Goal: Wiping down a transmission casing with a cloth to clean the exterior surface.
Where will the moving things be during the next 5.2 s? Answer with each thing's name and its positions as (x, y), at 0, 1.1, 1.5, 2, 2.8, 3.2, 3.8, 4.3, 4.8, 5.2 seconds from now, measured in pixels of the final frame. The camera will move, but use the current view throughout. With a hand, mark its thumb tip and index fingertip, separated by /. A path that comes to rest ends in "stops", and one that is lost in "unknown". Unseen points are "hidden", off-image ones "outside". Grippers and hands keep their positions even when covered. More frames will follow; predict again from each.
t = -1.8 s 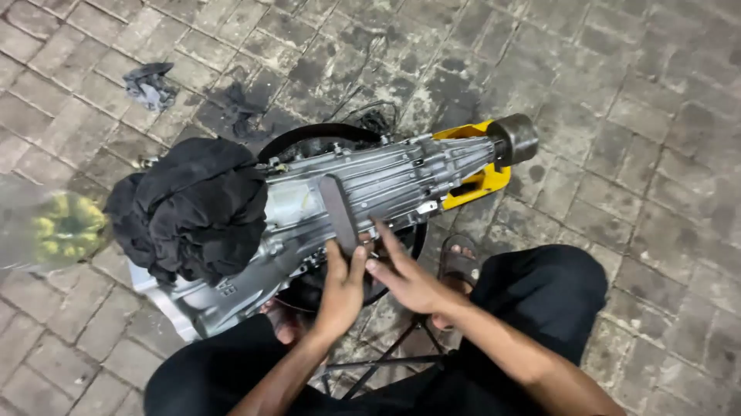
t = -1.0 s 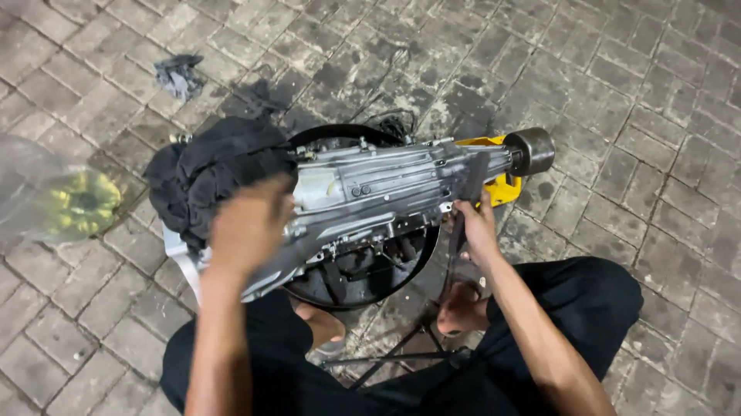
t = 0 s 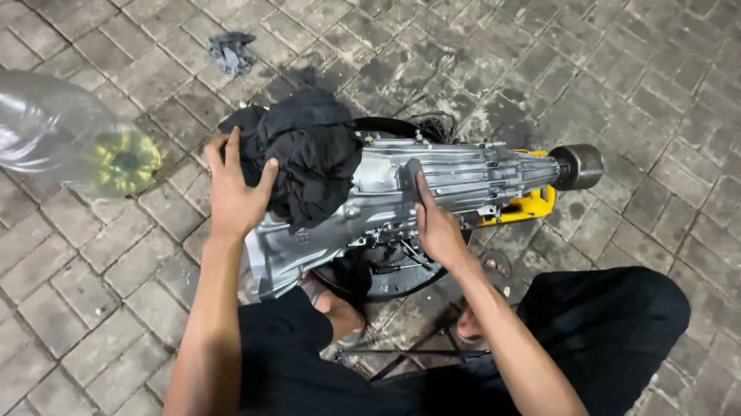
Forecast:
dark gray scrub brush: (417, 196) (452, 224) (452, 226) (404, 155) (392, 151) (385, 152) (389, 152) (383, 152) (366, 149) (365, 149)
large black cloth: (293, 156) (277, 156) (273, 156) (280, 158) stops
left hand: (275, 163)/(239, 129) (187, 178)/(185, 179) (177, 181)/(182, 183) (194, 167)/(194, 169) (201, 164)/(203, 162) stops
right hand: (417, 208)/(416, 174) (455, 236)/(465, 221) (450, 238)/(457, 212) (411, 163)/(397, 146) (396, 160)/(392, 151) (390, 160)/(387, 154) (393, 162)/(390, 153) (385, 157)/(385, 152) (368, 157)/(367, 150) (361, 153)/(366, 148)

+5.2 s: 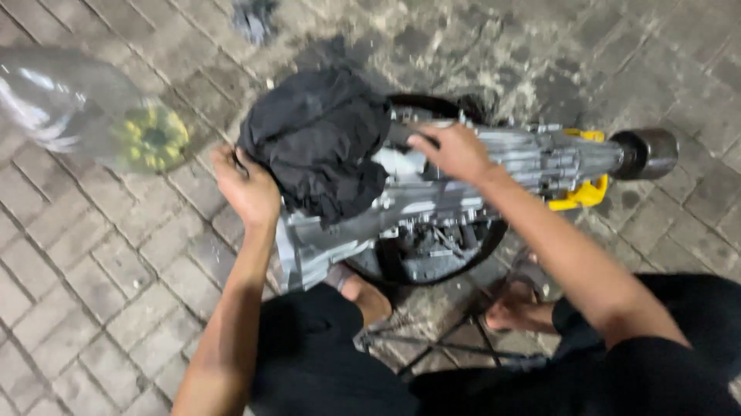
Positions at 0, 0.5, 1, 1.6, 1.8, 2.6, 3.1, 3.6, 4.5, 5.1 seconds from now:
dark gray scrub brush: (410, 138) (436, 143) (441, 141) (439, 137) (417, 138) (407, 133) (440, 138) (425, 136) (469, 137) (549, 157)
large black cloth: (316, 142) (316, 144) (316, 143) (318, 137) (316, 142) (312, 142) (313, 141) (315, 140) (315, 141) (346, 139)
left hand: (233, 153)/(235, 149) (238, 154)/(237, 151) (236, 152)/(236, 150) (235, 152)/(234, 149) (237, 151)/(237, 148) (228, 155)/(230, 153) (229, 152)/(229, 151) (233, 152)/(231, 150) (230, 152)/(233, 150) (356, 104)/(327, 63)
right hand: (406, 142)/(410, 136) (439, 151)/(438, 139) (447, 150)/(446, 142) (437, 152)/(433, 141) (418, 145)/(420, 139) (402, 130)/(405, 129) (440, 140)/(446, 138) (430, 135)/(434, 130) (476, 142)/(472, 135) (559, 132)/(536, 143)

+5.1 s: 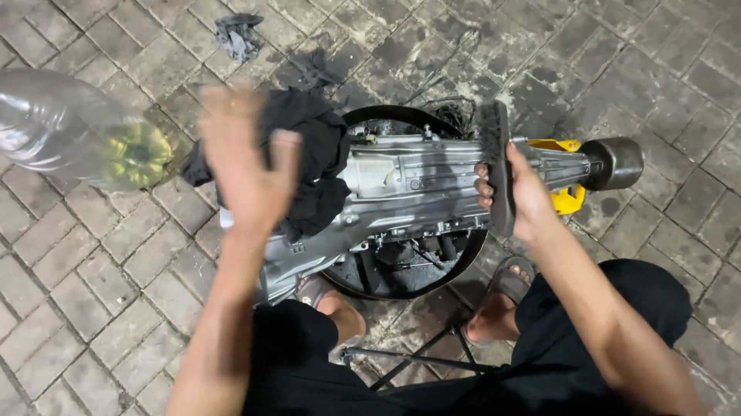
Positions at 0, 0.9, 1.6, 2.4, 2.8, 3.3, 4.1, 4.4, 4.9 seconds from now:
dark gray scrub brush: (499, 169) (421, 171) (381, 148) (377, 150) (379, 151) (416, 150) (416, 153) (390, 154) (503, 162)
large black cloth: (284, 159) (266, 162) (269, 161) (276, 165) stops
left hand: (289, 126)/(261, 89) (309, 165)/(301, 99) (268, 160)/(194, 116) (263, 174)/(215, 124) (258, 171)/(213, 126) (255, 168)/(213, 123) stops
right hand: (507, 145)/(486, 156) (428, 182)/(420, 158) (390, 164)/(375, 142) (380, 166)/(362, 143) (383, 171)/(363, 145) (413, 166)/(395, 147) (407, 169)/(393, 147) (384, 171)/(366, 143) (504, 178)/(511, 163)

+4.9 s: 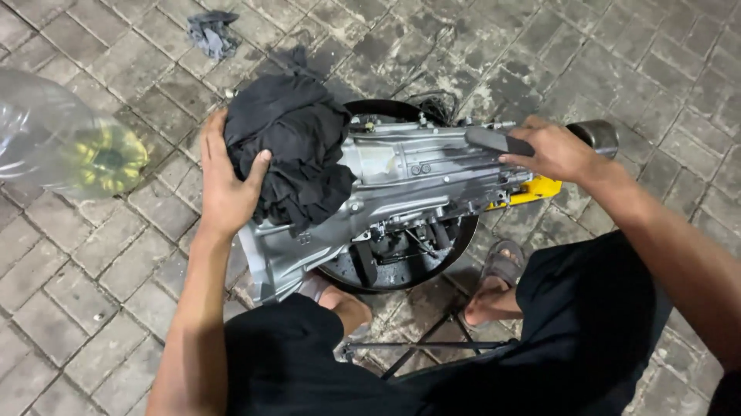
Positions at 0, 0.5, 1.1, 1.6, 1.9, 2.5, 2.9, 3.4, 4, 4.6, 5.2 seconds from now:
dark gray scrub brush: (502, 142) (470, 138) (444, 136) (466, 130) (444, 139) (444, 128) (453, 129) (390, 139) (411, 137) (436, 164) (427, 157)
right hand: (505, 157)/(509, 143) (480, 139)/(492, 149) (455, 142)/(468, 140) (454, 141)/(469, 150) (441, 138)/(452, 144) (438, 133)/(462, 148) (468, 128)/(496, 143) (400, 141)/(432, 153) (417, 140)/(440, 150) (448, 169)/(473, 201) (430, 165)/(450, 202)

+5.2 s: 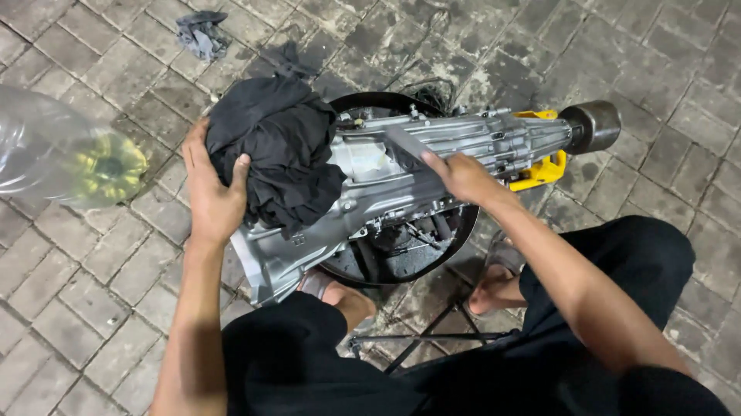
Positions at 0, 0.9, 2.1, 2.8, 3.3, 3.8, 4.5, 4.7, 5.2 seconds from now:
dark gray scrub brush: (417, 150) (436, 152) (397, 153) (407, 129) (414, 154) (423, 169) (411, 145) (433, 259) (459, 276)
right hand: (420, 158)/(444, 194) (442, 181)/(444, 142) (390, 190)/(384, 144) (406, 157)/(395, 115) (413, 186)/(403, 139) (426, 209)/(417, 164) (413, 183)/(403, 137) (441, 284)/(434, 244) (468, 291)/(465, 277)

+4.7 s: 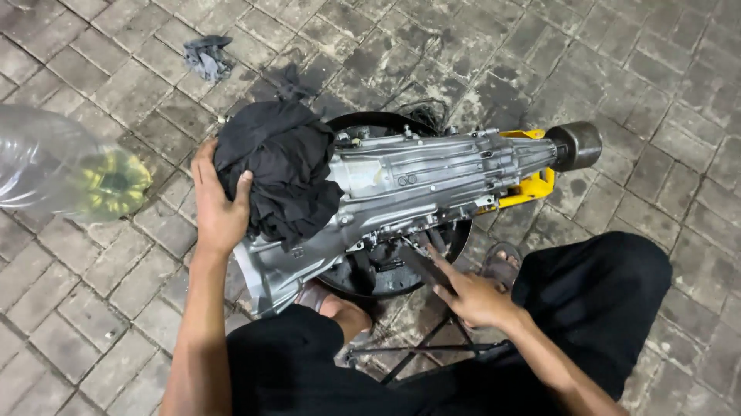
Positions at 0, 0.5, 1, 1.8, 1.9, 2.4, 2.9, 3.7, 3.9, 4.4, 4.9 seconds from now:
dark gray scrub brush: (427, 269) (453, 287) (441, 292) (521, 267) (518, 269) (503, 204) (495, 200) (434, 273) (412, 293) (395, 279) (401, 284)
large black cloth: (277, 171) (280, 169) (280, 171) (280, 172) (281, 172) (282, 171) (280, 168) (278, 173) (275, 177) (285, 173) (366, 171)
left hand: (247, 173)/(216, 138) (252, 170)/(219, 142) (247, 170)/(219, 145) (245, 174)/(219, 147) (243, 173)/(216, 148) (244, 172)/(219, 147) (244, 168)/(217, 143) (239, 171)/(213, 147) (239, 172)/(214, 148) (253, 152)/(232, 143) (316, 156)/(290, 150)
right hand: (435, 294)/(429, 255) (462, 301)/(460, 287) (446, 313)/(458, 289) (526, 265)/(521, 268) (520, 267)/(512, 273) (492, 206)/(514, 198) (489, 204)/(503, 197) (436, 292)/(433, 288) (422, 313)/(416, 289) (405, 301)/(404, 286) (432, 156)/(412, 155)

